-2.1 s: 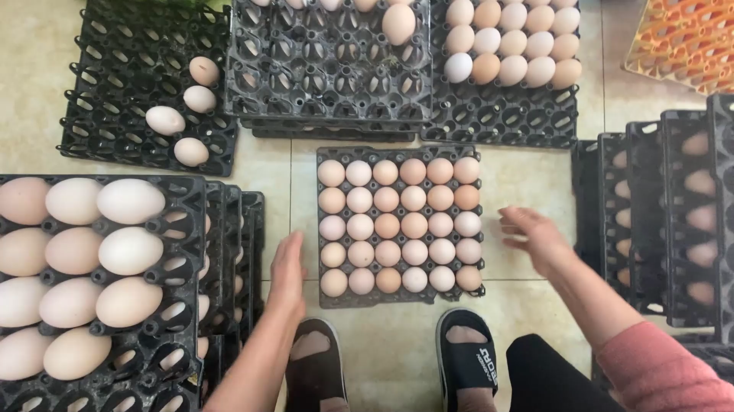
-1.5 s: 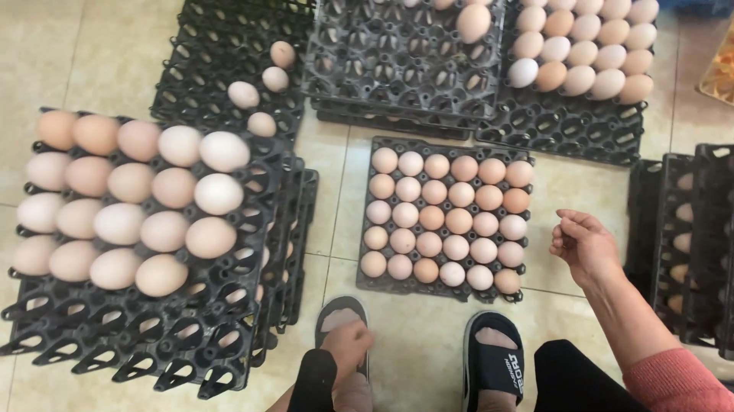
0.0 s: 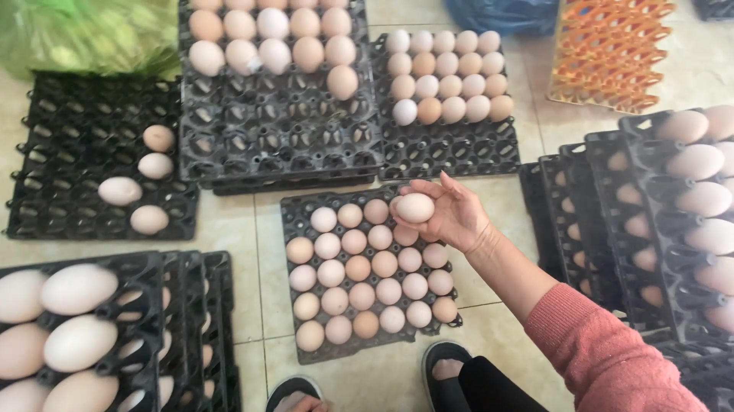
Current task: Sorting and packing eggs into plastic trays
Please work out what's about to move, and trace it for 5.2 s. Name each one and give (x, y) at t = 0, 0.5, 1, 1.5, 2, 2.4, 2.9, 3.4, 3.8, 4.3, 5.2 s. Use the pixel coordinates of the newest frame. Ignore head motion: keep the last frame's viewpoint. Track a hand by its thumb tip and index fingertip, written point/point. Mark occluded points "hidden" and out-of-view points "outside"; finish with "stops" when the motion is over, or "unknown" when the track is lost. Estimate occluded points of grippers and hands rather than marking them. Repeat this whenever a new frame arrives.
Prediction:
light brown egg: (414, 208) (435, 192) (447, 203) (486, 232) (500, 261) (509, 276) (517, 308) (491, 272) (477, 257) (477, 260) (434, 270)
pale cream egg: (331, 272) (331, 272) (331, 272) (331, 272) (331, 272) (331, 272) (331, 272) (331, 272) (331, 272) (331, 272) (318, 296)
right hand: (443, 172)/(411, 180) (460, 172)/(433, 171) (450, 186)/(443, 186) (478, 204)/(480, 215) (482, 243)/(478, 233) (494, 263)/(483, 247) (496, 287)/(493, 278) (507, 245)/(487, 254) (499, 229)/(471, 237) (491, 235)/(470, 239) (462, 234)/(425, 252)

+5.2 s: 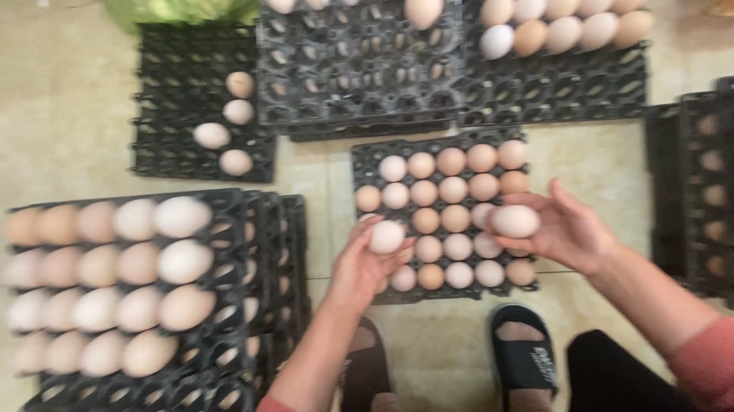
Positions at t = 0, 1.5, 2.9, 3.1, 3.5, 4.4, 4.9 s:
light brown egg: (515, 221) (496, 72) stops
pale cream egg: (387, 237) (389, 224) (441, 149) (473, 151) (523, 172) (478, 229) (457, 220)
pale pink egg: (395, 195) (395, 195) (395, 195) (395, 195) (395, 195) (418, 199) (415, 193)
left hand: (372, 231)/(378, 219) (371, 214)/(378, 196) (341, 235)/(362, 227) (338, 239)/(356, 229) (353, 234)/(349, 219) (421, 204)/(415, 186) (364, 189)/(410, 194)
right hand: (555, 181)/(506, 200) (512, 105)/(520, 73) (475, 122)/(441, 119) (477, 139)/(460, 128) (508, 140)/(501, 157) (446, 222)/(429, 172) (421, 212)/(411, 177)

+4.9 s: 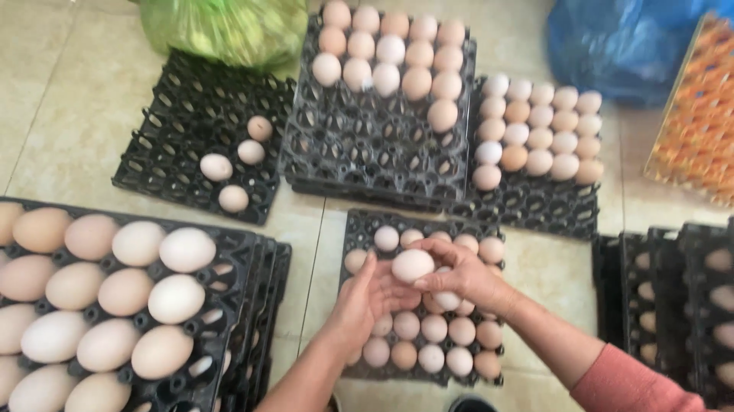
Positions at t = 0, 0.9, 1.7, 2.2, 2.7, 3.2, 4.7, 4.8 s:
pale cream egg: (446, 299) hidden (384, 106) stops
pale pink egg: (413, 265) hidden (414, 110) stops
tan egg: (357, 261) (357, 261) (363, 257) (376, 185) hidden hidden (353, 102) (353, 102)
speckled pinkish egg: (381, 324) (381, 324) (381, 324) (381, 324) (381, 324) hidden (455, 218) (464, 166)
beige egg: (406, 325) (406, 325) (406, 325) (406, 325) (406, 325) (406, 325) (358, 282) (358, 276)
left hand: (371, 254)/(409, 266) (304, 324)/(315, 313) (368, 256)/(357, 242) (313, 256)/(323, 250) (320, 300)/(322, 296) (375, 328)/(383, 312) (349, 268)/(359, 263) (346, 258)/(360, 255)
right hand: (417, 285)/(410, 250) (346, 100)/(360, 77) (405, 255)/(397, 227) (373, 202)/(375, 163) unknown

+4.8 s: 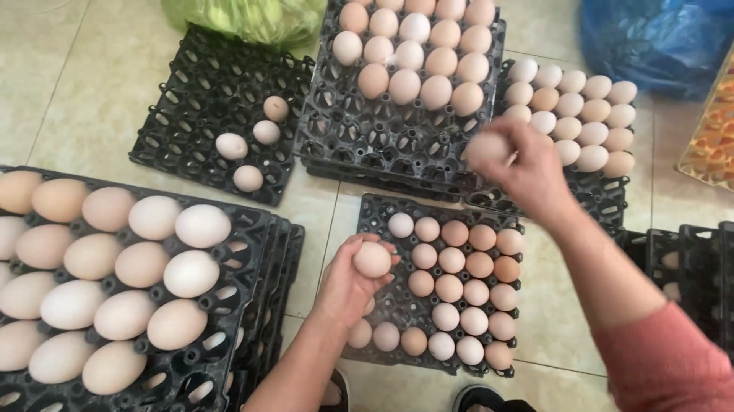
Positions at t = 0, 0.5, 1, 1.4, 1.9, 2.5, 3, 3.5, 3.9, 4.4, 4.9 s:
speckled pinkish egg: (486, 152) (466, 129) stops
beige egg: (372, 260) (373, 236) (339, 73) stops
pale peach egg: (509, 240) (509, 240) (509, 240) (509, 240) (509, 240) (512, 245) (546, 252) (551, 268) (541, 257) (536, 248) (532, 246)
peach brown egg: (454, 232) (454, 232) (454, 232) (454, 232) (454, 232) (454, 232) (454, 232) (463, 237) (446, 226) (424, 126) (432, 122)
left hand: (360, 241)/(375, 239) (352, 220)/(381, 219) (337, 246)/(356, 245) (330, 256)/(342, 249) (379, 254)/(380, 238) (404, 242)/(413, 214) (444, 246)/(456, 230) (462, 250)/(465, 223) (435, 215)/(456, 196) (438, 123)/(428, 105) (481, 160)/(474, 149)
right hand: (470, 168)/(481, 128) (392, 249)/(381, 205) (340, 91)/(339, 61) (377, 101)/(374, 76) (562, 268)/(561, 265) (509, 252)/(520, 232) (563, 264)/(544, 232) (572, 263)/(551, 242) (569, 244)/(542, 232) (560, 236)/(536, 226) (561, 240)/(531, 222)

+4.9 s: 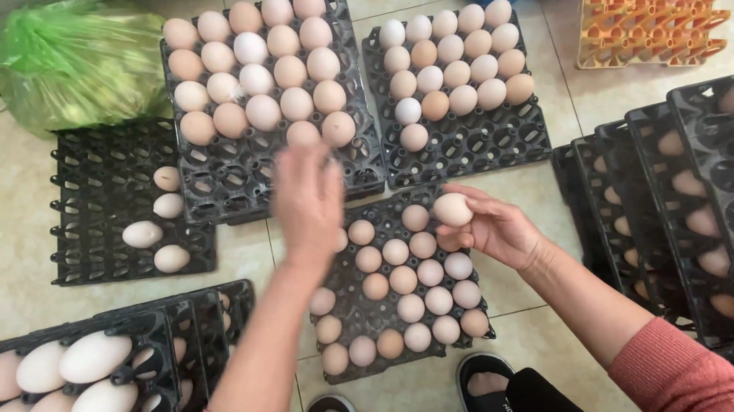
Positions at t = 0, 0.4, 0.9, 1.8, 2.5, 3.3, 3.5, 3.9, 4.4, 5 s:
pale peach egg: (453, 209) (373, 243) (340, 254) (333, 289) outside outside outside stops
left hand: (341, 162)/(334, 152) (376, 216)/(383, 215) (320, 232)/(344, 231) (321, 285)/(332, 262) outside outside outside outside outside outside
right hand: (471, 196)/(443, 186) (462, 205)/(452, 188) (467, 236)/(447, 209) (447, 240)/(440, 215) (450, 272)/(458, 246) (461, 253)/(467, 229) (457, 258)/(464, 234) (451, 270)/(458, 242) (432, 244)/(422, 225) (436, 255)/(422, 226)

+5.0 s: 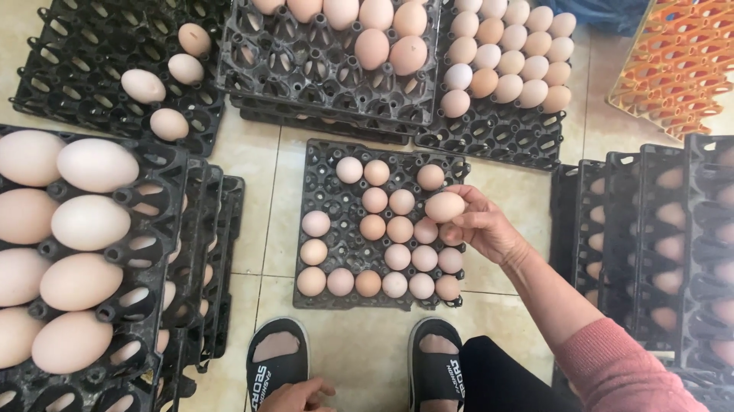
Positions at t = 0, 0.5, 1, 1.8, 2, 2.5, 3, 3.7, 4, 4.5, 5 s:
light tan egg: (444, 206) (472, 196) (467, 199) (394, 289) (389, 289) (182, 381) outside outside outside hidden hidden
pinkish brown egg: (430, 176) (430, 176) (436, 179) (329, 297) (326, 302) outside outside outside outside hidden hidden
whitish pink egg: (349, 169) (349, 169) (349, 169) (349, 169) (349, 169) (349, 169) (349, 169) (343, 174) (371, 167) (394, 178) (417, 189)
left hand: (334, 407)/(332, 397) (333, 408)/(331, 388) (335, 406)/(333, 386) (303, 273)/(338, 269) (302, 288)/(331, 273) outside outside (323, 325)/(327, 315) (321, 304)/(328, 296) (331, 299)/(338, 293) (339, 278)/(345, 272)
right hand: (455, 220)/(446, 192) (455, 176)/(456, 170) (444, 183)/(434, 162) (399, 239)/(367, 269) (404, 287)/(373, 266) outside/(152, 372) (136, 371)/(103, 329) (353, 180)/(340, 159) (379, 174)/(368, 149) (387, 163)/(395, 162) (393, 178)/(379, 155)

